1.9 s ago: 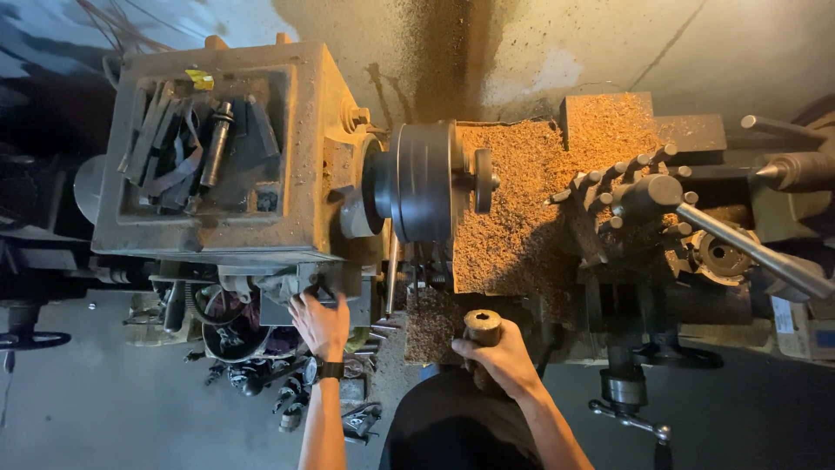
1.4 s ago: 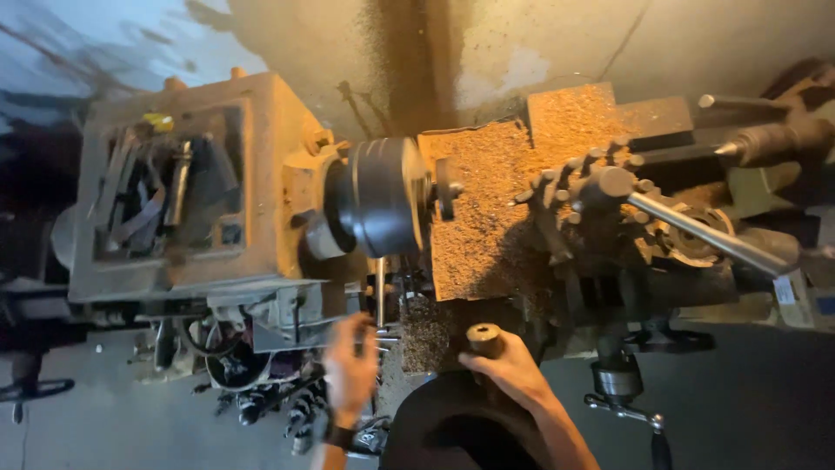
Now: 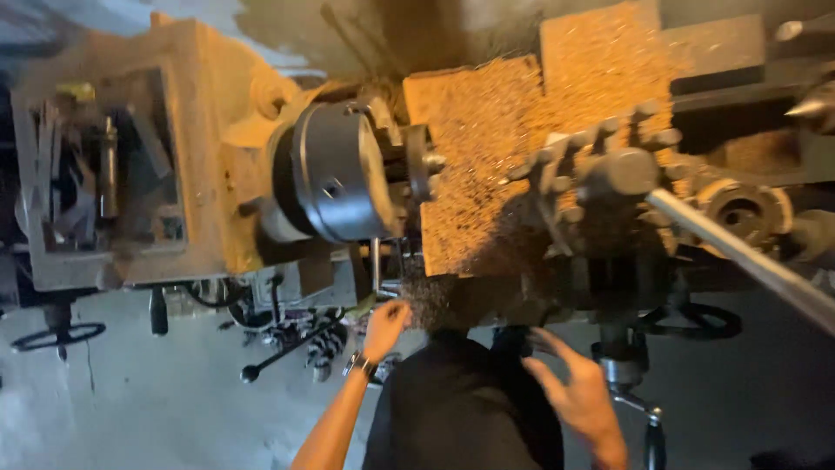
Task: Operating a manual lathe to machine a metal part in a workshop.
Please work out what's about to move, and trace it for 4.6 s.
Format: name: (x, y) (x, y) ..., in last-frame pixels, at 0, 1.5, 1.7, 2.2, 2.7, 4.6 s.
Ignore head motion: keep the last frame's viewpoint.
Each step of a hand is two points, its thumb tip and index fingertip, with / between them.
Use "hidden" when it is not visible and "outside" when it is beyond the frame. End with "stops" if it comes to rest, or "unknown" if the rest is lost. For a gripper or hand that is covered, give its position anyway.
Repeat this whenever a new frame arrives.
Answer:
open-end wrench: hidden (452, 274) (470, 220) (457, 183) (459, 195) hidden
round lathe chuck: (342, 174) (342, 174) (342, 174) (356, 169) (337, 177) (369, 188)
left hand: (408, 308)/(410, 309) (403, 346)/(410, 325) (350, 242)/(344, 224) (363, 175)/(344, 143) (357, 168)/(337, 140) (318, 314)/(313, 316)
right hand: (539, 361)/(548, 331) (458, 290)/(443, 292) (480, 229)/(458, 230) (469, 184)/(450, 194) (465, 205)/(465, 239) unknown

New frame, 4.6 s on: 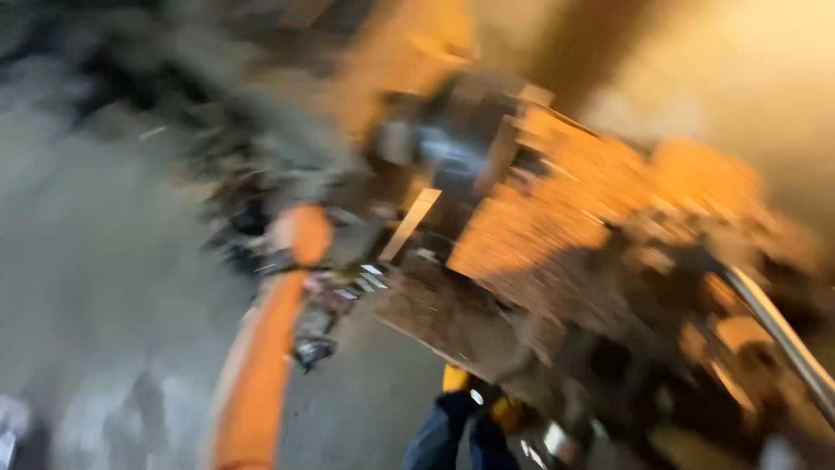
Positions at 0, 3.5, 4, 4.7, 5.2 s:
black carriage handwheel: hidden hidden hidden (589, 413) (564, 404)
tool post with long locking handle: (678, 268) hidden hidden (555, 210) (524, 190)

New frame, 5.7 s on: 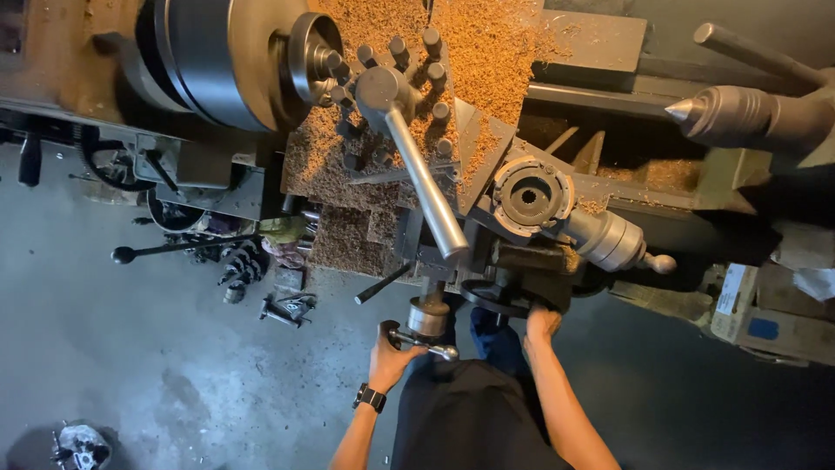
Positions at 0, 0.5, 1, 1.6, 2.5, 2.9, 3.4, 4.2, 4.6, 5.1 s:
tool post with long locking handle: (381, 91) (389, 89) (391, 87) (399, 77) (395, 58) (402, 55) (415, 63) (408, 57) (412, 57) (401, 54)
left hand: (424, 348)/(395, 326) (428, 349)/(395, 325) (426, 347)/(392, 324) (432, 349)/(394, 323) (500, 279)/(494, 283) (488, 274)/(493, 277) (509, 284)/(502, 293) (501, 289)/(473, 288) (494, 283)/(473, 281) (489, 282)/(469, 281)
right hand: (540, 303)/(542, 308) (546, 297)/(546, 300) (552, 294)/(548, 295) (545, 308)/(549, 297) (517, 304)/(533, 299) (525, 309)/(528, 295) (514, 310)/(534, 310) (517, 305)/(536, 306) (521, 310)/(536, 300) (507, 309)/(523, 303)

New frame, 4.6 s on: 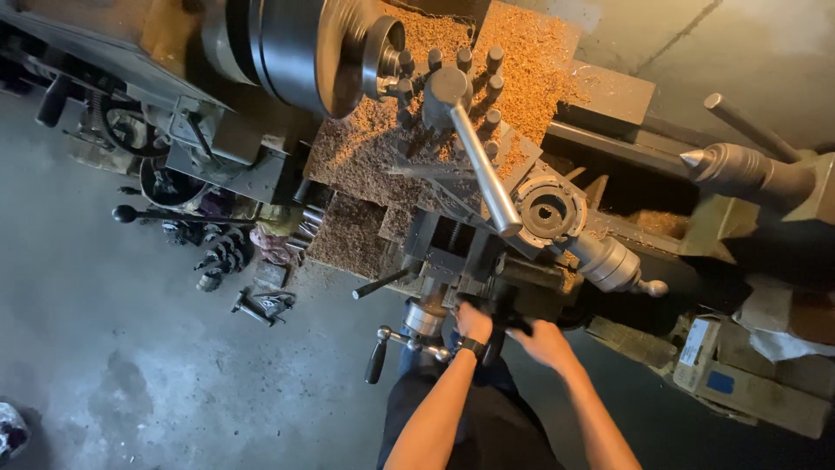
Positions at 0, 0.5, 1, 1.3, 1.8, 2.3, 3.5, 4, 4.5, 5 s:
left hand: (485, 307)/(464, 303) (482, 304)/(462, 301) (480, 304)/(465, 302) (476, 299)/(472, 304) (496, 312)/(455, 300) (478, 305)/(470, 299) (396, 320)/(395, 312) (392, 321)/(386, 307) (418, 344)/(380, 312) (414, 346)/(380, 319)
right hand: (511, 333)/(524, 328) (500, 328)/(513, 327) (508, 332)/(519, 325) (511, 334)/(515, 318) (501, 326)/(517, 332) (508, 329)/(518, 321) (485, 318)/(508, 320) (479, 315)/(507, 325) (482, 316)/(507, 323) (517, 312)/(520, 323)

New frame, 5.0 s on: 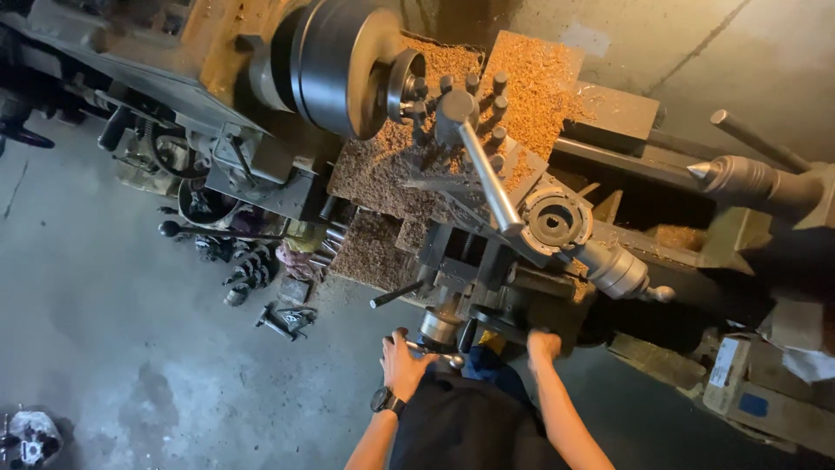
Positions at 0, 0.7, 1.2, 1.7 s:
tool post with long locking handle: (457, 110) (445, 106) (436, 109) (424, 107)
left hand: (436, 356)/(402, 330) (500, 337)/(493, 331) (504, 340)/(500, 337) (513, 348)/(511, 343)
right hand: (537, 327)/(541, 338) (549, 335)/(548, 328) (556, 335)/(554, 328) (532, 331)/(524, 336)

